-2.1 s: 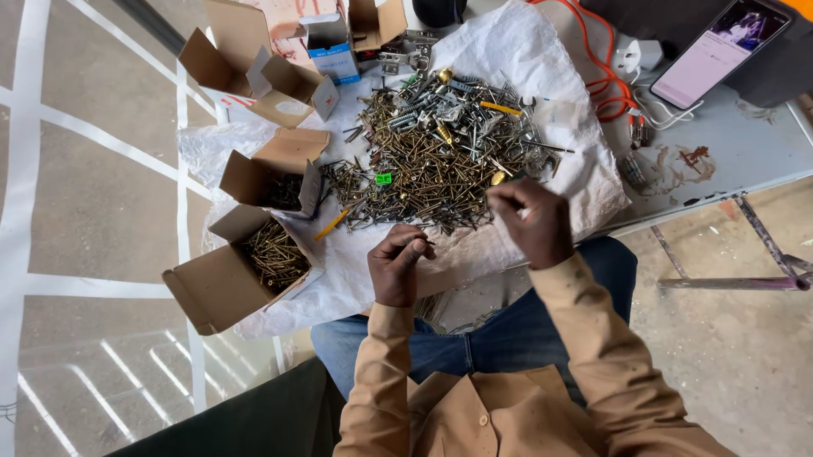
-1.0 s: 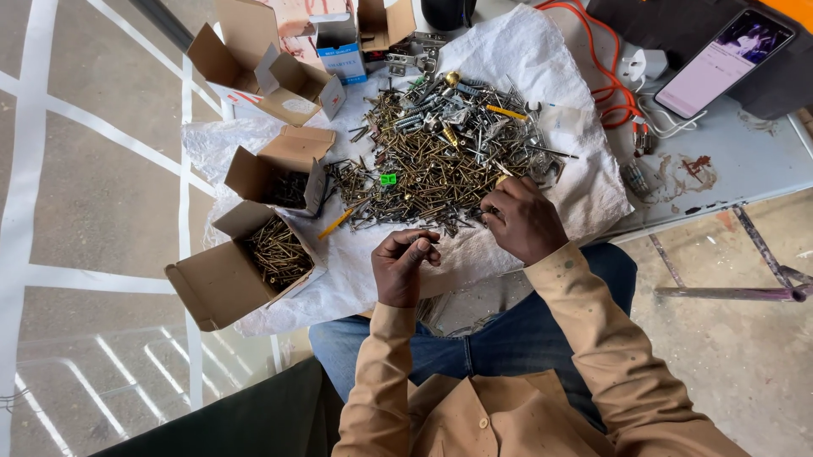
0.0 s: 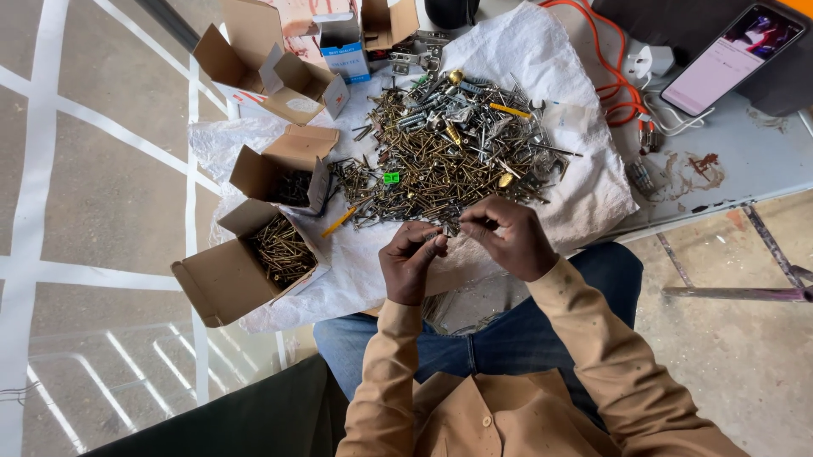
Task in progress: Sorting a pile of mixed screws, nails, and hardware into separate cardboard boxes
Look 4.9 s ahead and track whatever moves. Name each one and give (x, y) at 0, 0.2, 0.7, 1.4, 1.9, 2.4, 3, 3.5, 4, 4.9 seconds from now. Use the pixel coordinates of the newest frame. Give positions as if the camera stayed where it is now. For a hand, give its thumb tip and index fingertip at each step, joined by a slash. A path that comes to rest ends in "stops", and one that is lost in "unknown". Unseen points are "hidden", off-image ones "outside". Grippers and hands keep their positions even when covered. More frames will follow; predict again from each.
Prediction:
small bunch of dark screws: (443, 236) (440, 230) (440, 240) (426, 233) (433, 231) (433, 232) (422, 230) (345, 194) hidden hidden
left hand: (445, 237)/(440, 232) (445, 236)/(439, 229) (436, 238)/(435, 230) (419, 235)/(421, 227) (431, 237)/(430, 229) (432, 235)/(430, 224) (422, 233)/(419, 222) (361, 239)/(389, 203) (360, 235)/(397, 219) (416, 224)/(424, 239)
right hand: (461, 219)/(462, 217) (446, 228)/(447, 226) (457, 222)/(457, 221) (463, 225)/(465, 217) (444, 228)/(446, 225) (434, 236)/(436, 232) (411, 239)/(411, 232) (344, 202)/(353, 199) (328, 168)/(322, 162) (455, 214)/(452, 211)

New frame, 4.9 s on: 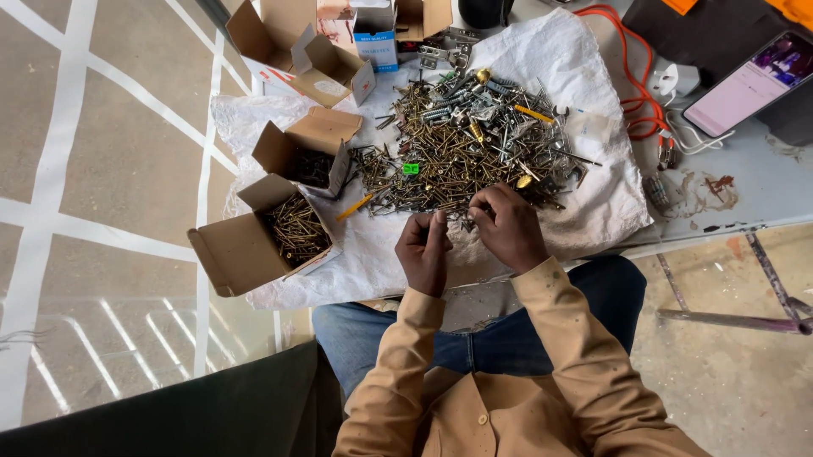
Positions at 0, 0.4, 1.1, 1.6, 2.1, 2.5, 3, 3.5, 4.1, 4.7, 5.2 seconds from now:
left hand: (437, 213)/(443, 228) (441, 211)/(442, 207) (438, 213)/(439, 208) (442, 215)/(447, 212) (437, 217)/(445, 217) (441, 218)/(446, 218) (453, 221)/(455, 226) (447, 221)/(450, 226) (449, 222)/(452, 225) (450, 222)/(453, 228) (456, 223)/(458, 228)
right hand: (474, 208)/(472, 205) (458, 209)/(457, 205) (470, 201)/(468, 198) (454, 214)/(449, 208) (513, 196)/(511, 187) (505, 197)/(504, 192) (458, 223)/(459, 219) (494, 217)/(500, 217) (505, 222)/(509, 223) (501, 221)/(507, 223) (470, 219)/(466, 215)

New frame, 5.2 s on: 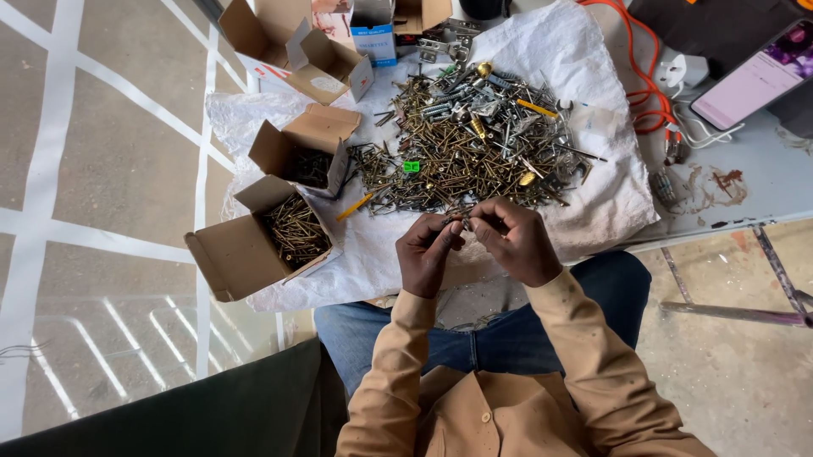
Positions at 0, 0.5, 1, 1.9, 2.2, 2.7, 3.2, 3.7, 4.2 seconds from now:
small bunch of dark screws: (457, 221) (456, 224) (446, 226) (449, 225) (450, 226) (445, 222) (432, 224) (410, 189) hidden
left hand: (460, 224)/(461, 229) (462, 227)/(461, 226) (459, 229)/(459, 222) (460, 228)/(459, 220) (462, 227)/(461, 223) (451, 224)/(453, 230) (436, 223)/(437, 223) (407, 218)/(425, 215) (419, 226)/(440, 251)
right hand: (474, 220)/(470, 215) (469, 220)/(467, 218) (500, 208)/(500, 203) (507, 195)/(499, 168) (477, 214)/(478, 204) (453, 224)/(452, 223) (428, 226)/(431, 234) (407, 198)/(414, 202) (328, 154)/(325, 142)

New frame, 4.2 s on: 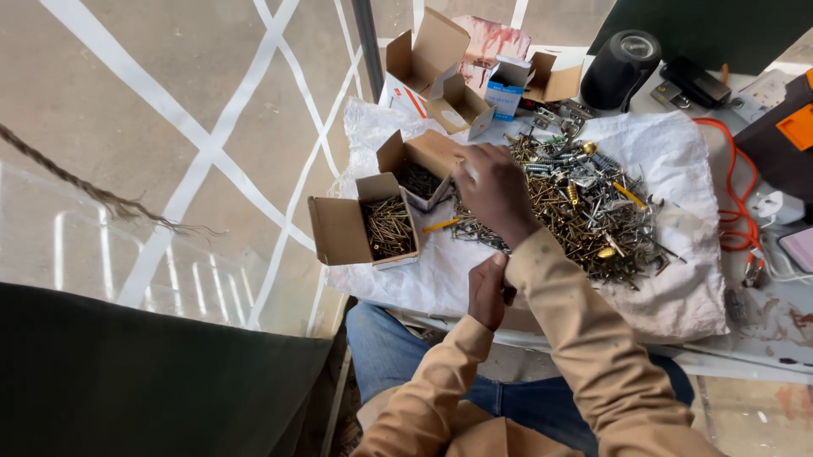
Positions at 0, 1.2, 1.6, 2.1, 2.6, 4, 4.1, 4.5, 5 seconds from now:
small bunch of dark screws: hidden hidden hidden hidden hidden (529, 255) (530, 255) (491, 260) (487, 263)
left hand: (504, 255)/(513, 285) (533, 283)/(521, 305) (536, 286)/(522, 308) (531, 286)/(508, 307) (530, 284)/(508, 306) (524, 258)/(526, 252) (525, 257)/(527, 250) (490, 257)/(497, 257) (482, 264)/(490, 269)
right hand: (455, 168)/(455, 158) (519, 221)/(516, 215) (499, 219)/(495, 214) (463, 234)/(469, 229) (469, 227)/(479, 232) (536, 248)/(536, 248) (535, 249)/(534, 251) (538, 246)/(535, 247) (513, 232)/(511, 226)

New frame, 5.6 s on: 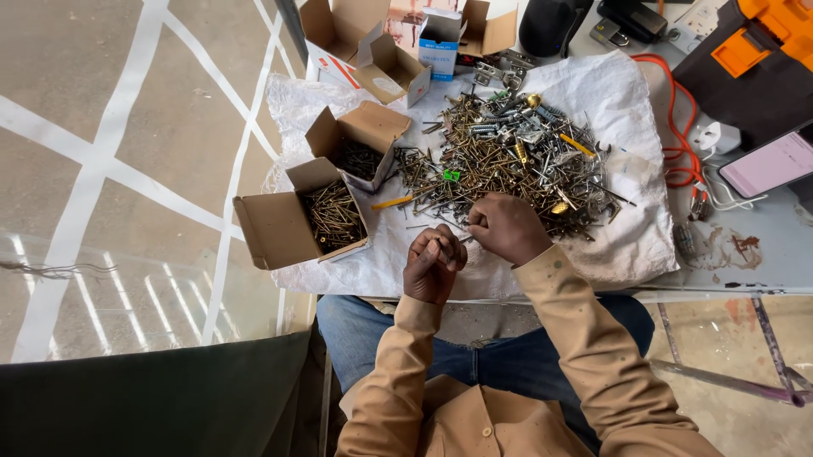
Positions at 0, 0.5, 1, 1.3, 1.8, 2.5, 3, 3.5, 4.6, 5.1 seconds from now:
small bunch of dark screws: (440, 241) (458, 225) (456, 227) (444, 227) (446, 228) (459, 226) (451, 226) (454, 228) (467, 230) (450, 205)
left hand: (437, 241)/(446, 244) (455, 226)/(457, 222) (454, 228)/(454, 225) (442, 228)/(446, 227) (445, 229)/(449, 227) (456, 228)/(458, 222) (448, 228)/(453, 224) (451, 227)/(455, 223) (464, 229)/(463, 225) (437, 225)/(451, 206)
right hand: (469, 228)/(476, 225) (465, 220)/(465, 213) (464, 229)/(461, 227) (466, 213)/(462, 206) (471, 203)/(476, 204) (462, 230)/(462, 229) (480, 223)/(476, 214) (485, 204)/(485, 198) (470, 238)/(470, 229) (451, 211)/(451, 213)

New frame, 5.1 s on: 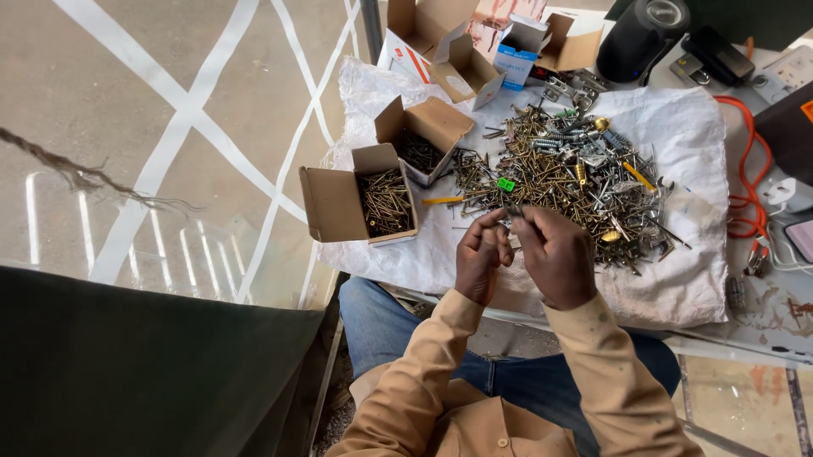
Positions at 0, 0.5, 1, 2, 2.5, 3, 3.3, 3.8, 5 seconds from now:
brass-colored screw: hidden hidden hidden hidden hidden hidden (536, 243) (531, 242) (509, 235)
left hand: (491, 229)/(506, 213) (478, 223)/(506, 223) (552, 265)/(551, 265) (560, 298)/(568, 295) (559, 297)/(566, 293) (546, 274)/(551, 266) (535, 245)/(531, 249) (535, 247)/(530, 249) (520, 238)/(519, 229)
right hand: (513, 217)/(511, 219) (447, 141)/(450, 121) (649, 254)/(649, 249) (591, 211)/(598, 201) (534, 235)/(549, 236) (573, 227)/(566, 227) (537, 248)/(534, 242) (528, 250)/(534, 248) (546, 231)/(548, 229)

